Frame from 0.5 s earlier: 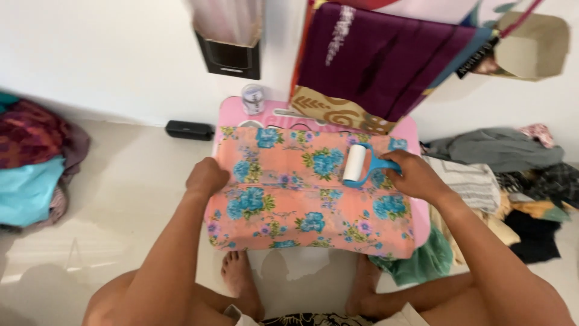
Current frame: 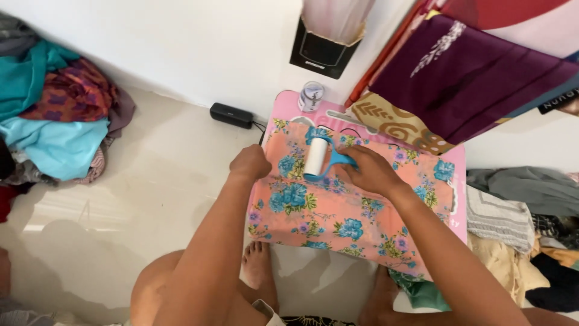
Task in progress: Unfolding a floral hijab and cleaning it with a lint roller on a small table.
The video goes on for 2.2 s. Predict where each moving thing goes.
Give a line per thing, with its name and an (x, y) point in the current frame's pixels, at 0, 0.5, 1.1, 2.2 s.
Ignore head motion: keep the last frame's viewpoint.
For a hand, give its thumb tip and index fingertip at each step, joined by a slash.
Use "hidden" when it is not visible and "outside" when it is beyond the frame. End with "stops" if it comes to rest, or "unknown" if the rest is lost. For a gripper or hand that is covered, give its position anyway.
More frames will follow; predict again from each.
blue-handled lint roller: (324, 158) (297, 150) (402, 184) (319, 165)
left hand: (262, 164)/(258, 163) (260, 161)/(256, 161) (288, 173)/(280, 148) (347, 229)/(362, 212)
right hand: (346, 166)/(341, 154) (318, 156)/(314, 145) (430, 190)/(423, 181) (343, 172)/(337, 161)

